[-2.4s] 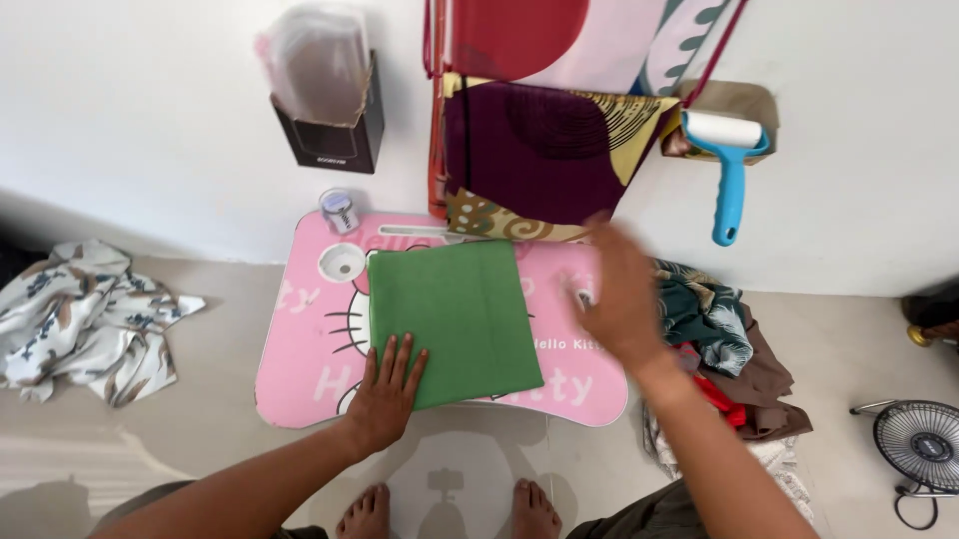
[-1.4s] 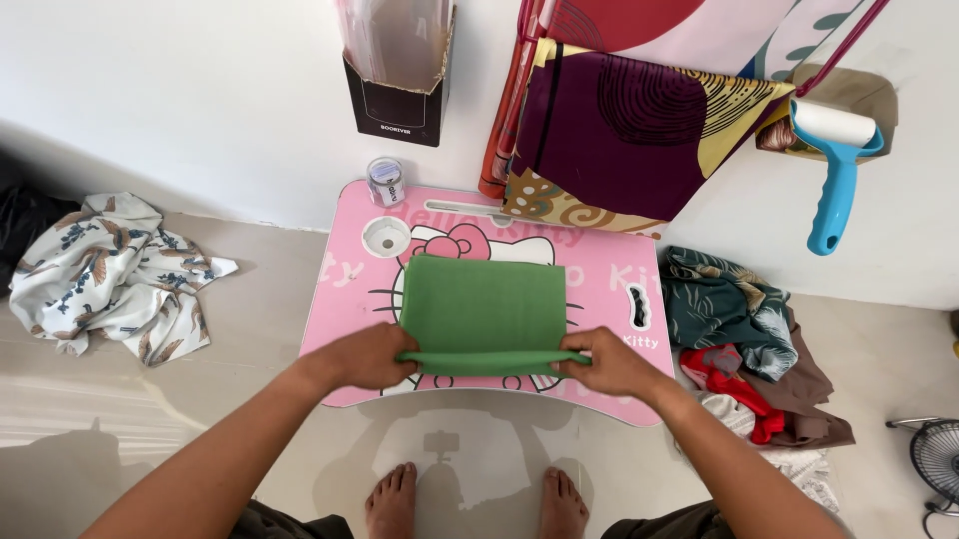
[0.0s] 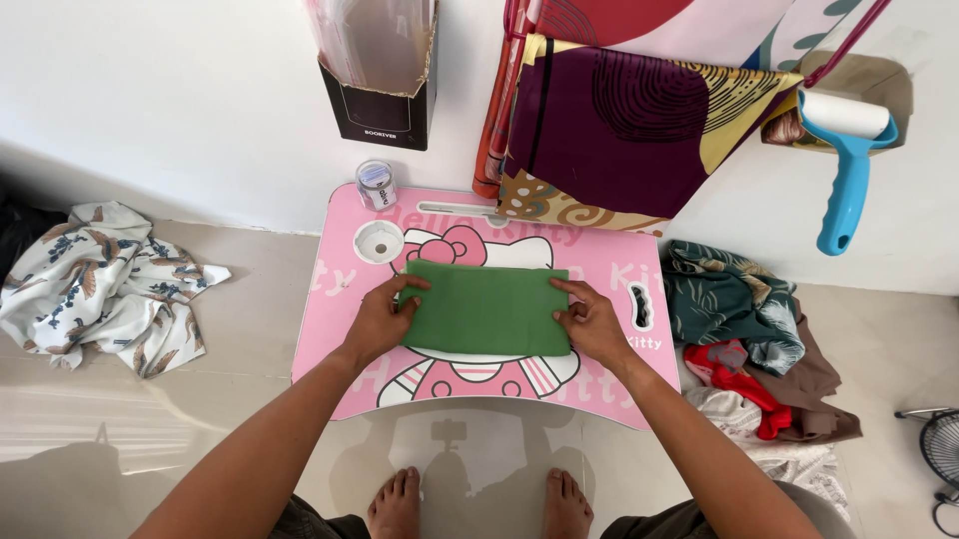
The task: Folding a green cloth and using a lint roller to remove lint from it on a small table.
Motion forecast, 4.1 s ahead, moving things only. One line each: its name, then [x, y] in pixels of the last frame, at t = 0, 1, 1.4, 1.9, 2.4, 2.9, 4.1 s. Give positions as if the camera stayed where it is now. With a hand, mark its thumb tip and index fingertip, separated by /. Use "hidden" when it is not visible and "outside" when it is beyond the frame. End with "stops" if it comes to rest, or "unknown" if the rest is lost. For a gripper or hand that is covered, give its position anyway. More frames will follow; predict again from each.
green cloth: [487, 308] [484, 310] [480, 311] [497, 318] [520, 329] [509, 318] [485, 317]
blue lint roller: [848, 154] [848, 154] [848, 154] [848, 154] [848, 154] [871, 149] [595, 308]
left hand: [410, 303]/[426, 289] [411, 310]/[393, 273] [446, 335]/[425, 289] [427, 309]/[397, 265] [532, 363]/[529, 304] [576, 430]/[583, 372] [545, 436]/[545, 382]
right hand: [558, 317]/[552, 281] [557, 323]/[556, 294] [510, 343]/[528, 295] [553, 360]/[564, 321] [866, 217]/[904, 209] [850, 200]/[891, 176] [628, 333]/[628, 306]

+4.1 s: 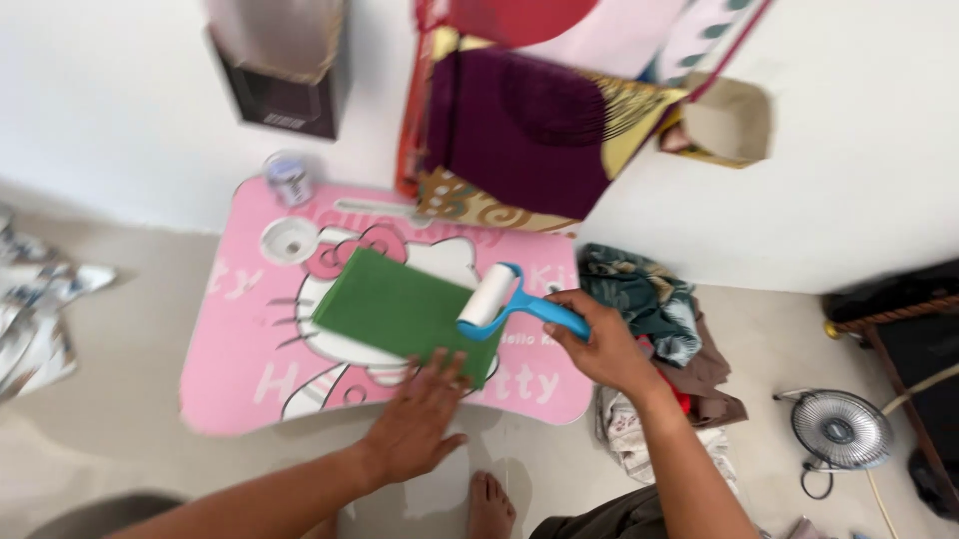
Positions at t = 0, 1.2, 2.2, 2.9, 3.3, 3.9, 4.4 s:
blue lint roller: [517, 304] [631, 223] [444, 329] [405, 273] [505, 324] [471, 348] [367, 295]
left hand: [470, 435]/[470, 380] [502, 434]/[505, 372] [526, 428]/[517, 378] [543, 444]/[545, 386] [510, 503]/[536, 443] [454, 537]/[476, 478] [446, 480]/[466, 431]
right hand: [548, 328]/[549, 302] [654, 271]/[672, 249] [475, 352]/[476, 330] [436, 291]/[439, 272] [536, 342]/[539, 332] [503, 360]/[503, 346] [398, 316]/[404, 303]

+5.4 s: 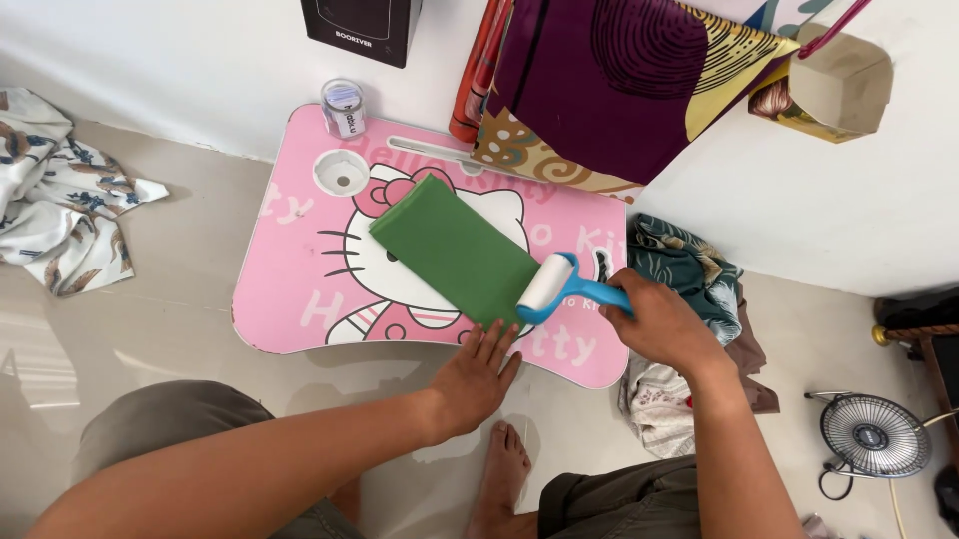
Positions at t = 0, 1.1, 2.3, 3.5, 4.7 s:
blue lint roller: [568, 289] [455, 191] [427, 252] [676, 243] [835, 143]
left hand: [477, 397]/[515, 359] [492, 407]/[520, 360] [472, 436]/[505, 387] [445, 372]/[438, 358] [504, 364]/[524, 306]
right hand: [609, 313]/[607, 296] [486, 215]/[494, 204] [458, 279]/[469, 274] [713, 286]/[718, 264] [849, 184]/[943, 165]

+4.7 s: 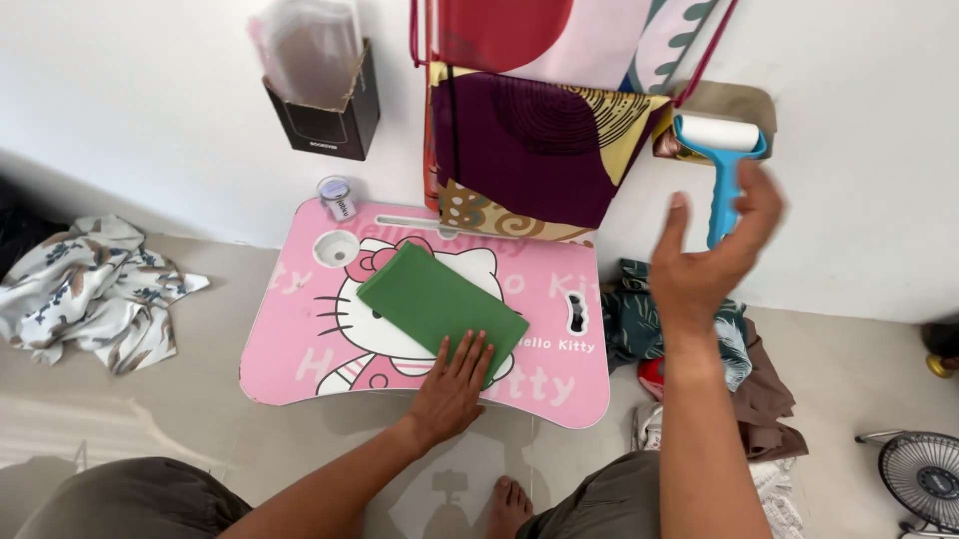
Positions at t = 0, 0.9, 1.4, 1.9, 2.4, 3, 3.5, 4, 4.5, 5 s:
green cloth: [441, 307] [445, 357] [448, 329] [453, 322] [448, 324] [447, 327] [445, 327] stops
left hand: [483, 407]/[491, 347] [430, 445]/[452, 423] [417, 322]/[432, 322] [423, 300]/[406, 293] [431, 342]/[396, 307] [430, 358]/[410, 323] [427, 361]/[405, 324] [429, 362]/[415, 340] [433, 361]/[422, 326] [436, 360]/[422, 320]
right hand: [687, 194]/[741, 168] [469, 397]/[459, 357] [494, 386]/[472, 349] [481, 329]/[477, 331] [479, 312]/[487, 328] [474, 310]/[481, 318] [470, 311]/[482, 309] [465, 309]/[478, 304] [462, 306]/[478, 295] [435, 342]/[439, 301]

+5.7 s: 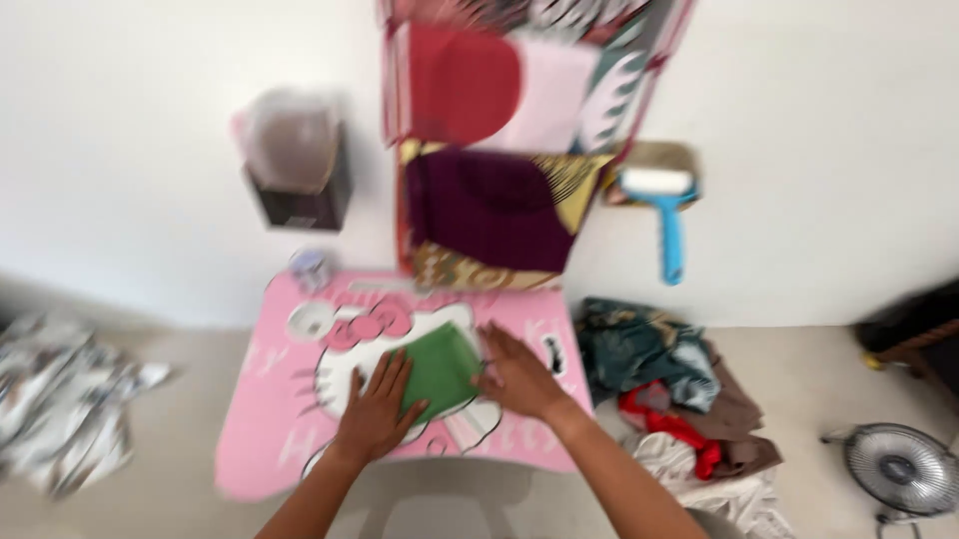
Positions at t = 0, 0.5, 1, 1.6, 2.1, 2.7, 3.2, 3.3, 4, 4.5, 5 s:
blue lint roller: [664, 210] [660, 209] [663, 207] [581, 301] [424, 367] [461, 362] [457, 335] [458, 342] [498, 364] [429, 364] [449, 326]
right hand: [474, 379]/[479, 327] [670, 268]/[677, 272] [662, 239]/[689, 220] [570, 347]/[593, 309] [426, 396]/[431, 365] [464, 389]/[469, 358] [468, 360]/[471, 331] [484, 363]/[470, 334] [525, 372]/[504, 352] [439, 391]/[439, 353] [453, 345]/[462, 313]

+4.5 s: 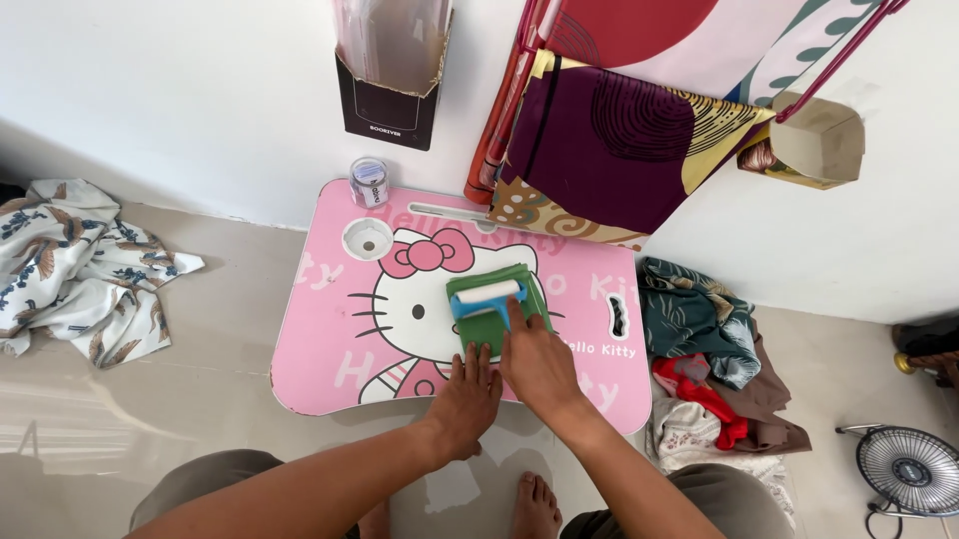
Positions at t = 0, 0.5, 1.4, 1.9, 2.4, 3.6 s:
green cloth: [499, 311] [501, 317] [503, 317] [500, 316] [499, 324] [560, 329]
blue lint roller: [494, 304] [520, 267] [577, 323] [521, 329] [520, 318] [826, 179]
left hand: [475, 451]/[496, 370] [479, 433]/[495, 366] [468, 446]/[500, 390] [527, 436]/[546, 374] [530, 433]/[546, 373] [556, 393]/[557, 316]
right hand: [510, 336]/[513, 297] [532, 292]/[544, 258] [616, 346]/[592, 319] [565, 353]/[528, 316] [559, 344]/[536, 308] [798, 215]/[863, 204]

